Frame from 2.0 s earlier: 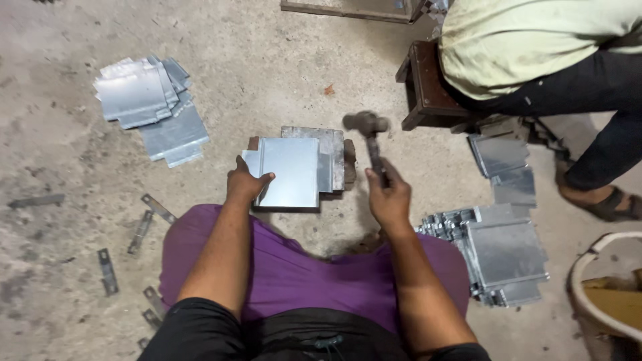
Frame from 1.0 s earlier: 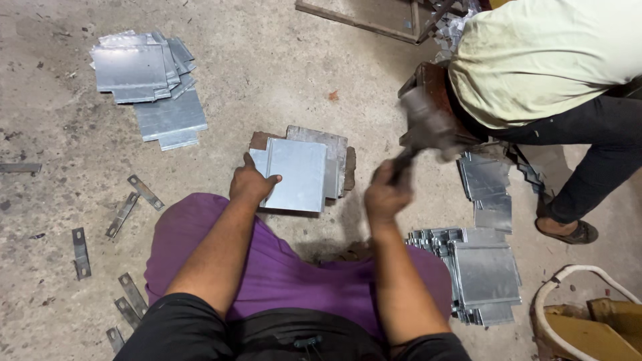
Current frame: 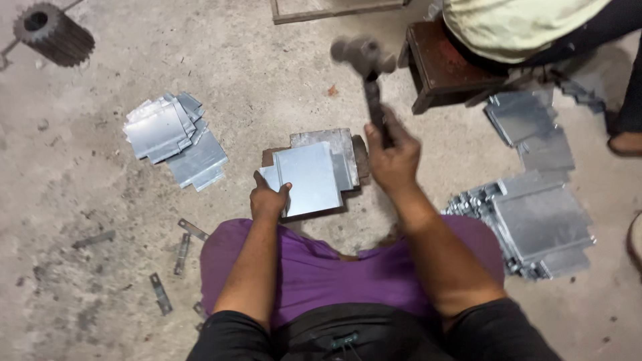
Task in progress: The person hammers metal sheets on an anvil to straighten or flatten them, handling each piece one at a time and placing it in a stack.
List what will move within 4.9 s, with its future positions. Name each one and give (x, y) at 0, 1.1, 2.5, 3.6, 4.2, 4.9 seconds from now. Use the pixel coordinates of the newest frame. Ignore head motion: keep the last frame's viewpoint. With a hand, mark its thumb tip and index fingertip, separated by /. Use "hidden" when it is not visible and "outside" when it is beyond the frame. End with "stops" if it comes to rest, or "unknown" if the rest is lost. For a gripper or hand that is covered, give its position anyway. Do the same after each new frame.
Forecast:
ball-peen hammer: (372, 90) (342, 150) (380, 106) (348, 154) (344, 160) (360, 132)
left hand: (290, 186)/(254, 173) (291, 192)/(252, 176) (293, 186)/(261, 176) (289, 184)/(264, 189) stops
right hand: (369, 130)/(376, 112) (351, 170)/(358, 150) (378, 144)/(385, 122) (357, 175)/(361, 161) (354, 178)/(358, 166) (367, 163)/(369, 147)

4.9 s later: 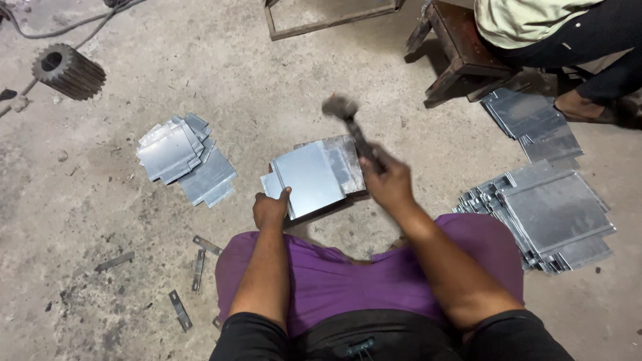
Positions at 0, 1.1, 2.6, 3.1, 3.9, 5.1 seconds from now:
ball-peen hammer: (356, 133) (344, 174) (358, 129) (344, 142) (378, 131) (354, 176)
right hand: (365, 163)/(366, 148) (356, 187)/(358, 171) (365, 166)/(370, 146) (359, 175)/(362, 158) (374, 164)/(378, 148) (360, 194)/(362, 178)

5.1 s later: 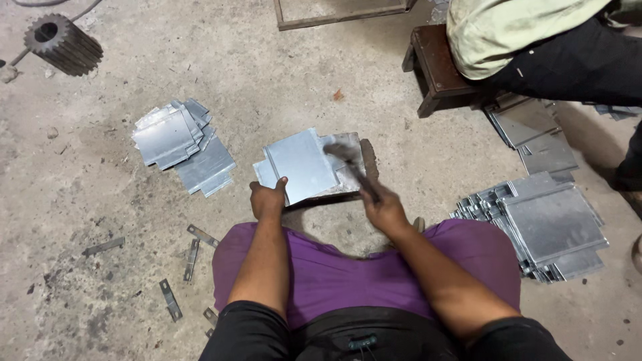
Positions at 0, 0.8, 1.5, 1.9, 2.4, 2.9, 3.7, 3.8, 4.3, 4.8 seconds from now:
ball-peen hammer: (356, 172) (353, 180) (346, 183) (356, 172) (344, 175) (379, 171) (406, 171) (406, 171) (392, 170) (464, 112)
notched metal sheet: (299, 166) (294, 167) (292, 168) (295, 167) (298, 170) (291, 172) (304, 182) (301, 184) (306, 180) (316, 187)
left hand: (286, 180)/(258, 188) (279, 180)/(255, 188) (273, 180)/(253, 187) (272, 180)/(255, 184) (273, 182)/(257, 185) (257, 182)/(244, 181) (346, 204)/(337, 173) (334, 194)/(319, 170) (285, 185)/(252, 177) (295, 188)/(266, 171)
right hand: (362, 191)/(364, 175) (359, 201)/(362, 185) (359, 210)/(362, 194) (367, 198)/(371, 184) (356, 197)/(358, 183) (375, 179)/(375, 176) (396, 178)/(398, 183) (395, 178)/(397, 183) (387, 186)/(389, 178) (435, 145)/(452, 125)

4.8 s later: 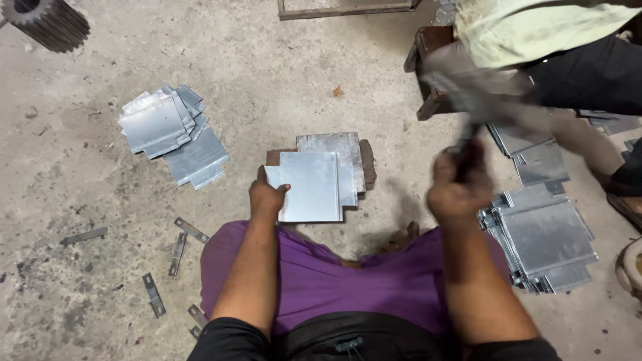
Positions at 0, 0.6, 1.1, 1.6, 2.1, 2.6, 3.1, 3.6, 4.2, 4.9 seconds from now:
ball-peen hammer: (471, 125) (358, 136) (345, 163) (430, 126) (399, 97) (354, 135) (346, 172) (388, 157) (420, 151) (377, 163)
notched metal sheet: (310, 187) (307, 182) (307, 182) (308, 181) (303, 183) (300, 187) (298, 187) (298, 184) stops
left hand: (289, 187)/(259, 167) (284, 184)/(257, 167) (284, 185)/(256, 167) (286, 183)/(258, 162) (280, 184)/(251, 167) (276, 187)/(249, 170) stops
right hand: (439, 157)/(458, 138) (366, 167)/(375, 144) (359, 181)/(364, 157) (390, 149)/(399, 133) (386, 145)/(401, 124) (364, 166)/(373, 143) (355, 190)/(359, 177) (376, 176)/(382, 162) (391, 165)/(402, 152) (370, 177)/(374, 167)

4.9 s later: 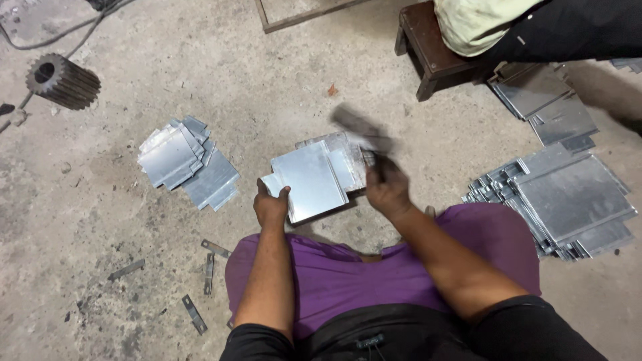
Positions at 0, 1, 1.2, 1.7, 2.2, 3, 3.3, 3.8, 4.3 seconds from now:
ball-peen hammer: (373, 150) (362, 111) (427, 78) (354, 128) (352, 168) (354, 134) (412, 172) (391, 114) (351, 132)
left hand: (288, 191)/(257, 181) (288, 190)/(256, 182) (288, 190)/(258, 182) (287, 188)/(265, 189) (286, 188)/(265, 189) (281, 187)/(262, 189) (278, 188)/(259, 190) stops
right hand: (368, 166)/(370, 155) (367, 151)/(371, 132) (385, 128)/(393, 106) (361, 158)/(365, 145) (361, 182)/(365, 183) (363, 163)/(369, 153) (371, 171)/(371, 162) (375, 149)/(375, 153) (361, 160)/(363, 152)

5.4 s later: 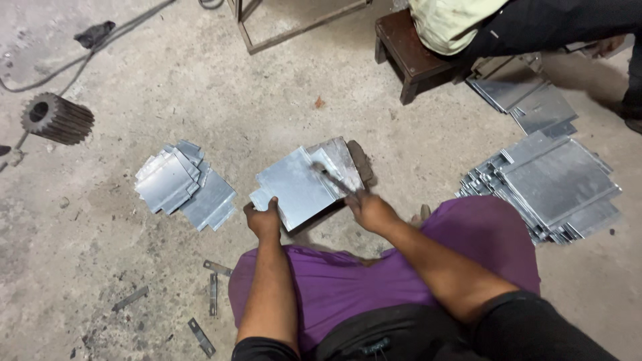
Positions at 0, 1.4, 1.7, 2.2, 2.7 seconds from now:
ball-peen hammer: (336, 183) (339, 174) (411, 115) (353, 131) (341, 168)
right hand: (348, 193)/(356, 188) (352, 191)/(360, 191) (374, 153)/(375, 162) (358, 160)/(360, 163) (350, 186)/(359, 187)

